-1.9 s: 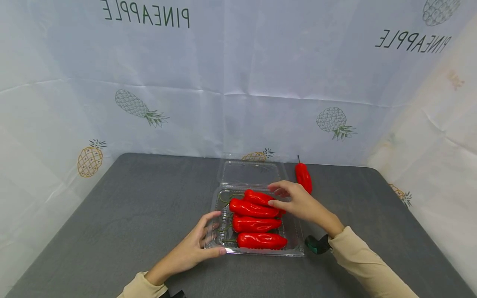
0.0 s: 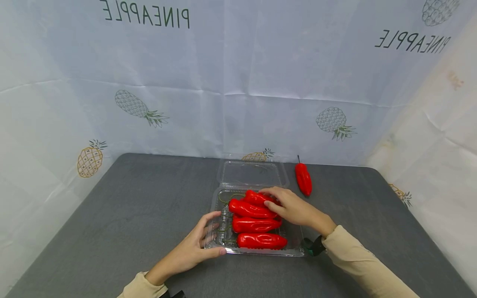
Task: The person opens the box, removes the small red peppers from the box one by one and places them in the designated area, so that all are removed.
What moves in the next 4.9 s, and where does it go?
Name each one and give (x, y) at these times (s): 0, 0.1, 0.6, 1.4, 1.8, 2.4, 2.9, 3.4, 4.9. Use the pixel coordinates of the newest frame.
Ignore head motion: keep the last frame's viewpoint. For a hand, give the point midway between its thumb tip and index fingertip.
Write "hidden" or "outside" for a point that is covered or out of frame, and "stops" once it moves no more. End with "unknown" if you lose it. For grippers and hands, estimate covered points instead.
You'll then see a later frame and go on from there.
slender red pepper with curved stem: (262, 199) (262, 200) (263, 200) (273, 192) (282, 187) (296, 182) (308, 178) (317, 178) (321, 176)
right hand: (262, 201) (263, 202) (263, 201) (272, 193) (281, 186) (297, 180) (312, 175) (321, 174) (326, 175)

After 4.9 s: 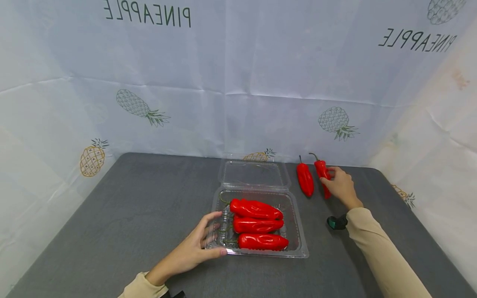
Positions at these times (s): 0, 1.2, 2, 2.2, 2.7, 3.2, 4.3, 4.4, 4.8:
right hand: (328, 175) (325, 177) (326, 176) (322, 177) (311, 184) (298, 189) (267, 210) (265, 211) (257, 215)

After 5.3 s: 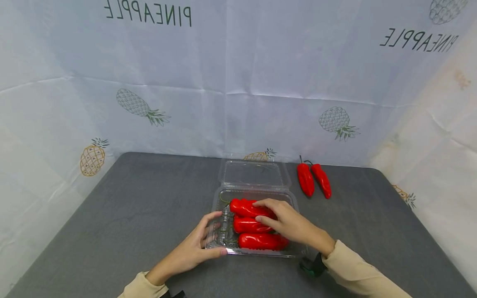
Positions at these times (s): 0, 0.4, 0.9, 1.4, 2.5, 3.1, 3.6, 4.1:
medium red pepper: (254, 209) (254, 209) (253, 211) (253, 220) (270, 200) (283, 191) (296, 190) (308, 185)
right hand: (255, 216) (252, 214) (251, 215) (253, 222) (271, 204) (284, 196) (297, 194) (308, 189)

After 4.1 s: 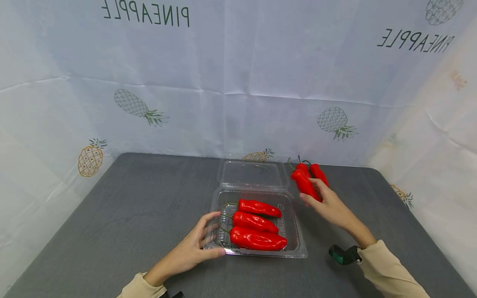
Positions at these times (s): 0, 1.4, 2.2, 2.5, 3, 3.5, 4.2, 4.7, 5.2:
medium red pepper: (306, 185) (335, 174) (339, 173) (339, 175) (337, 179) stops
right hand: (306, 189) (339, 174) (347, 175) (347, 177) (346, 180) (349, 185) (346, 181) (343, 182) (335, 185)

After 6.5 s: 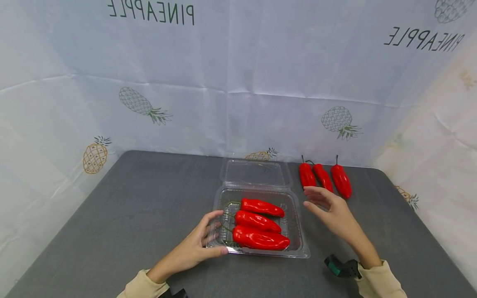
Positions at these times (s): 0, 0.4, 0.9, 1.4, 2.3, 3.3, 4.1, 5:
large plump red pepper: (260, 238) (260, 238) (260, 238) (258, 238) (259, 239) (263, 238) (280, 219) (299, 205)
right hand: (306, 198) (294, 206) (271, 225) (257, 236) (254, 242) (258, 237) (277, 220) (301, 206)

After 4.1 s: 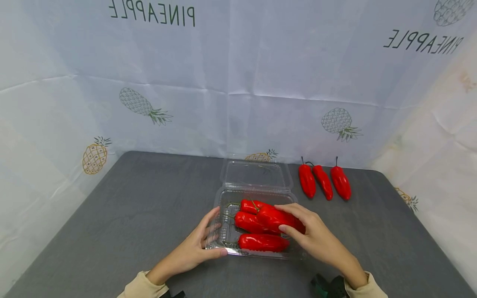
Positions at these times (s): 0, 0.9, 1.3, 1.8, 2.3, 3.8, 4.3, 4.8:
large plump red pepper: (280, 220) (299, 206) (305, 203) (317, 199) (327, 196) (357, 185) (361, 186) (363, 186)
right hand: (277, 221) (301, 207) (308, 202) (320, 196) (331, 192) (362, 181) (368, 182) (370, 183)

